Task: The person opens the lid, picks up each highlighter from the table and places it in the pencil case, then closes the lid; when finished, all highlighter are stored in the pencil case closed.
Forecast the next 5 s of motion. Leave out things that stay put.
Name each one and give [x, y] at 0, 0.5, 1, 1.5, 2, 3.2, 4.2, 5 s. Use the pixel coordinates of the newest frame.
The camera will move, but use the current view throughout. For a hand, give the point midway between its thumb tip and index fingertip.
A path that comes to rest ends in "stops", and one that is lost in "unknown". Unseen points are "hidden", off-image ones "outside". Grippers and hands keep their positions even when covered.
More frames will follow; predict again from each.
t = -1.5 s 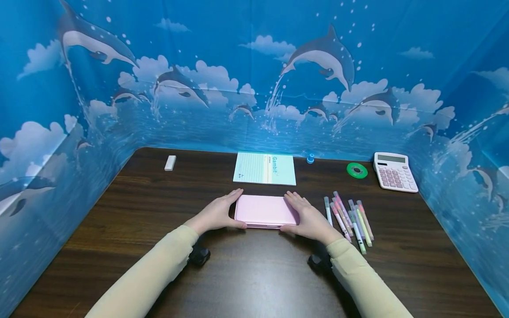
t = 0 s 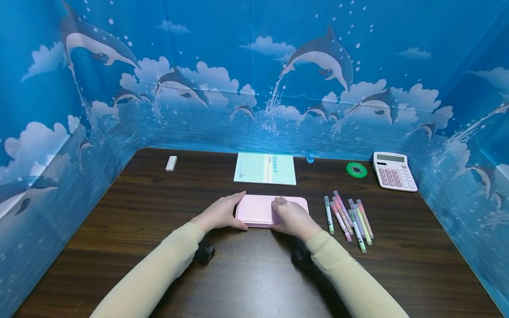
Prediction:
pink pencil case: [272, 210] [271, 211] [272, 211] [273, 210] [271, 209] [272, 203] stops
right hand: [267, 218] [270, 219] [269, 220] [272, 221] [270, 214] [293, 181] [304, 176] [347, 201]

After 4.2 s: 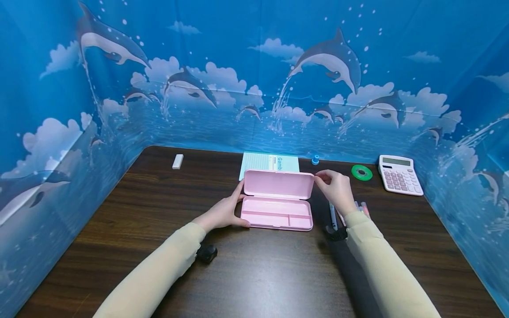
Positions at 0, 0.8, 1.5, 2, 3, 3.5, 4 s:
peach highlighter: hidden hidden [371, 220] [374, 220] [334, 203] [306, 203] [287, 204]
right hand: [310, 177] [352, 203] [367, 223] [371, 225] [332, 207] [302, 206] [284, 206]

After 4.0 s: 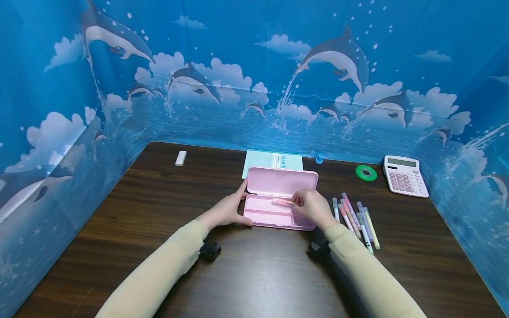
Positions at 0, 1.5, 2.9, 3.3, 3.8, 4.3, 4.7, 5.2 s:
yellow highlighter: [371, 228] hidden [373, 228] [376, 226] [379, 221] [364, 213] [342, 209] [312, 207]
right hand: [287, 206] [323, 205] [368, 226] [372, 227] [373, 224] [358, 216] [336, 211] [305, 208]

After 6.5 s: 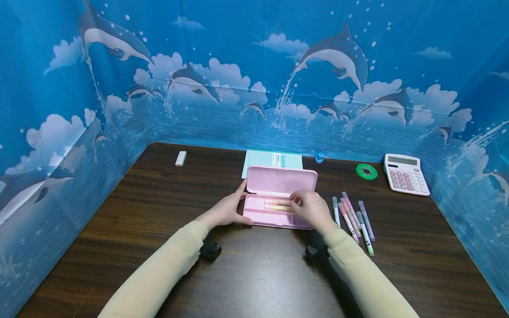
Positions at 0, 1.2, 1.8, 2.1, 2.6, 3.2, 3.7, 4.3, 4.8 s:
purple highlighter: [367, 221] [367, 221] [367, 221] [367, 219] [370, 218] [372, 218] [355, 212] [323, 209] [298, 206]
right hand: [284, 204] [341, 210] [361, 219] [363, 223] [368, 224] [369, 223] [354, 217] [321, 212] [296, 208]

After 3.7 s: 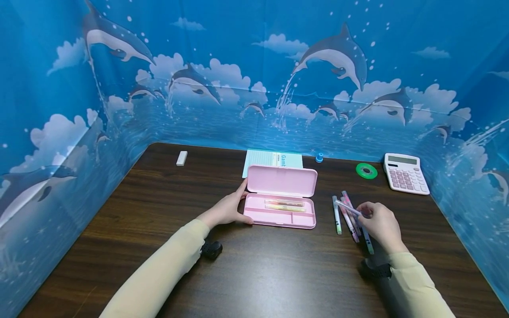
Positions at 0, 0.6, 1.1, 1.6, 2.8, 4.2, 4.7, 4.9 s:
purple highlighter: [355, 211] [322, 208] [298, 205] [287, 202] stops
green and white highlighter: [367, 235] [367, 235] [367, 235] [367, 235] hidden [371, 232] [374, 226] [373, 222]
right hand: [353, 216] [321, 211] [296, 207] [285, 204] [335, 207] [366, 229] [368, 227] [365, 222]

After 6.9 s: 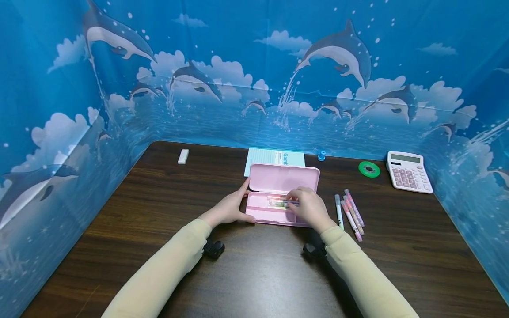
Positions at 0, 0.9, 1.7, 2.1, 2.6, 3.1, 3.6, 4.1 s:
pink highlighter: [355, 208] [355, 208] [355, 208] [355, 207] [357, 208] [362, 210] [362, 208] [344, 203]
right hand: [281, 203] [316, 204] [356, 215] [356, 218] [356, 218] [362, 221] [364, 219] [346, 212]

